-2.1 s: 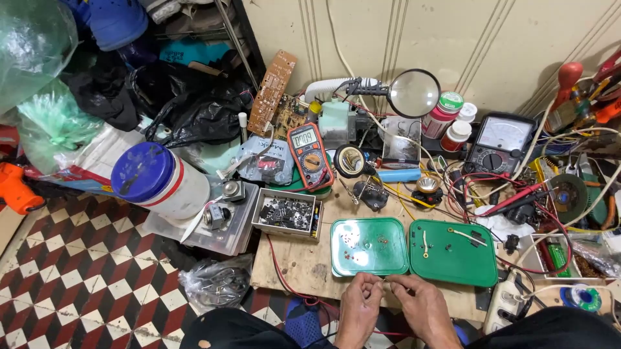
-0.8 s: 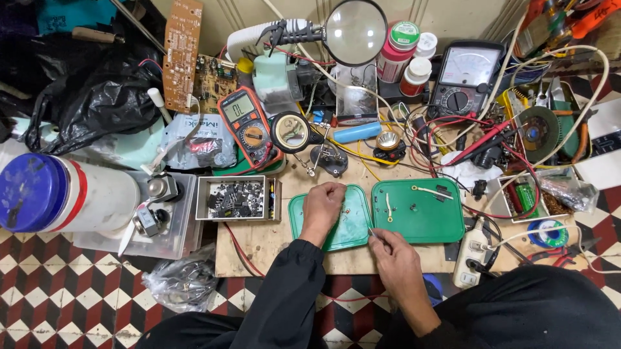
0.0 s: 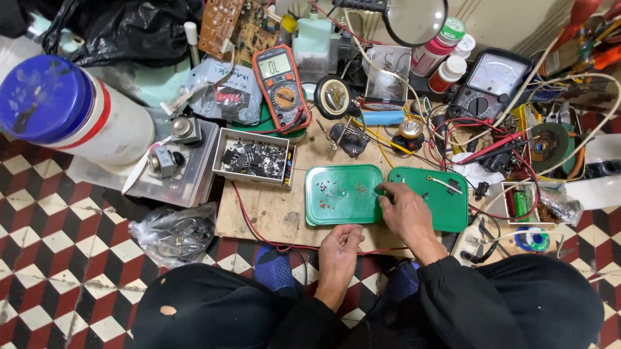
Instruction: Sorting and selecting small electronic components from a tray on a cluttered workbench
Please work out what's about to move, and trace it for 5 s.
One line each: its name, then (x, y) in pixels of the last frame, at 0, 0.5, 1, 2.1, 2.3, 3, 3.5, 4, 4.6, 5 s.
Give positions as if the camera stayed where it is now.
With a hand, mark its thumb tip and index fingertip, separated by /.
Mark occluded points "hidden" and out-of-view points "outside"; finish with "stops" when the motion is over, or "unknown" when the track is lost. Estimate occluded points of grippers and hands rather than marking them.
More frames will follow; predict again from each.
multimeter test probe with red lead: (379, 195) (376, 195) (376, 205) (373, 207) (373, 206) (369, 210) (360, 217) stops
left hand: (358, 233)/(361, 231) (361, 236)/(364, 233) (356, 226)/(359, 221) (353, 225)/(355, 220) stops
right hand: (384, 200)/(380, 189) (381, 199)/(376, 190) (380, 211)/(373, 204) (377, 211)/(370, 204) (376, 212)/(369, 203) (372, 217)/(364, 208) (366, 225)/(357, 212) (364, 226)/(355, 216) stops

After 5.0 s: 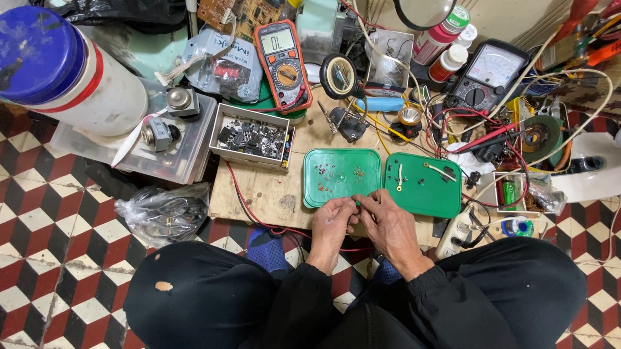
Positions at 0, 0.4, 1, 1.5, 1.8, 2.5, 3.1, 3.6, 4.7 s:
multimeter test probe with red lead: (358, 202) (360, 201) (361, 203) (362, 205) (363, 205) (361, 210) (360, 212) (373, 188) (382, 169)
right hand: (363, 210)/(354, 199) (361, 210)/(355, 196) (364, 209)/(356, 199) (365, 209)/(357, 201) (367, 211)/(360, 203) (369, 214)/(359, 210) (368, 216)/(359, 211) (379, 194)/(371, 187) (382, 175)/(383, 169)

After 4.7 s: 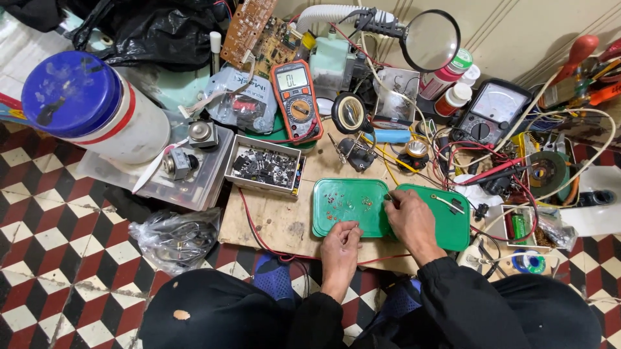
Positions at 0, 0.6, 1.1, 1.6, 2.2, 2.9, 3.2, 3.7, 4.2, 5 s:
multimeter test probe with red lead: (389, 197) (377, 212) (402, 221) (387, 232) (386, 227) (383, 226) (382, 226) (381, 226) (376, 227) (363, 239)
left hand: (358, 232)/(359, 226) (355, 232)/(356, 224) (352, 232)/(353, 224) (350, 238)/(354, 231) (358, 247)/(362, 240) (362, 250)/(366, 243) (360, 250)/(365, 245) (359, 250)/(365, 244) (358, 248)/(363, 241) (355, 245)/(360, 236)
right hand: (389, 203)/(390, 197) (373, 219)/(379, 221) (401, 226)/(398, 217) (389, 239)/(387, 226) (387, 231)/(384, 225) (387, 232)/(384, 225) (384, 231)/(381, 225) (383, 232)/(381, 226) (380, 233)/(377, 225) (364, 248)/(360, 234)

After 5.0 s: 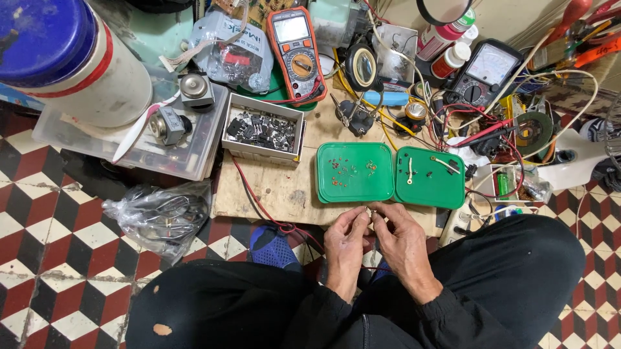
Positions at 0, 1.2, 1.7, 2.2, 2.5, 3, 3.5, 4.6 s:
left hand: (364, 218)/(367, 209) (362, 217)/(368, 212) (363, 219)/(369, 214) (359, 219)/(363, 215) (359, 219)/(362, 215) (360, 221)/(362, 218) (357, 223)/(357, 220) (371, 214)/(371, 212)
right hand: (375, 221)/(369, 207) (372, 222)/(368, 205) (372, 223)/(370, 204) (372, 226)/(371, 205) (372, 224)/(368, 207) (373, 227)/(369, 214) (371, 230)/(369, 217) (387, 221)/(382, 210)

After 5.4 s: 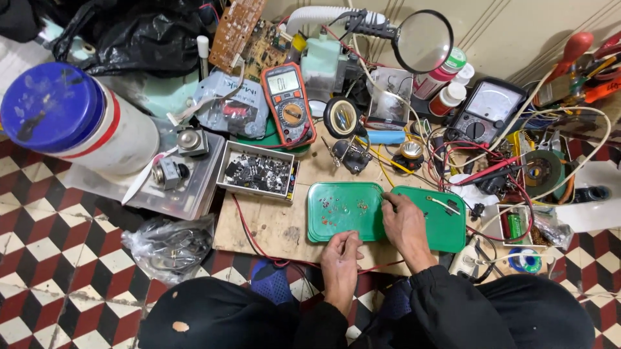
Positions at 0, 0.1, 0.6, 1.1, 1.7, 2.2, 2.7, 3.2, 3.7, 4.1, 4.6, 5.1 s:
multimeter test probe with red lead: (384, 199) (383, 203) (371, 206) (372, 208) (375, 210) (373, 218) (366, 228) (367, 228) (367, 232) stops
right hand: (387, 203)/(384, 198) (386, 208)/(385, 203) (375, 211)/(373, 206) (376, 212)/(372, 207) (379, 216)/(377, 208) (377, 221)/(371, 215) (369, 233)/(360, 224) (370, 233)/(362, 226) (371, 237)/(360, 227) stops

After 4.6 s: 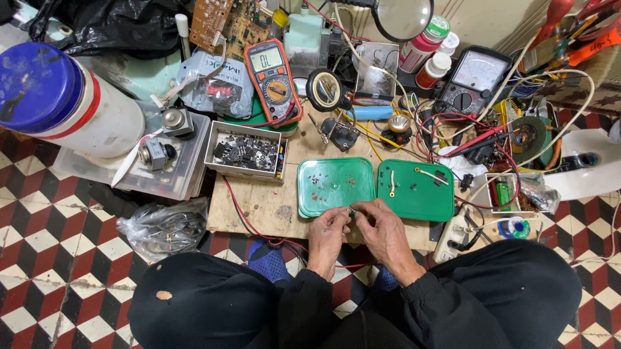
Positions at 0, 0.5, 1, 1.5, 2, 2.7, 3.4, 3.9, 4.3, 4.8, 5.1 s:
left hand: (346, 215)/(348, 209) (346, 217)/(349, 209) (346, 216)/(350, 212) (346, 216)/(349, 213) (347, 217)/(351, 215) (345, 217)/(350, 213) (349, 217)/(353, 214) (346, 220)/(348, 220) stops
right hand: (357, 216)/(350, 209) (359, 216)/(350, 208) (360, 217)/(349, 208) (360, 217)/(352, 209) (361, 217)/(351, 209) (362, 219)/(356, 209) (363, 218)/(353, 211) (363, 222)/(356, 217) (365, 224)/(358, 219) stops

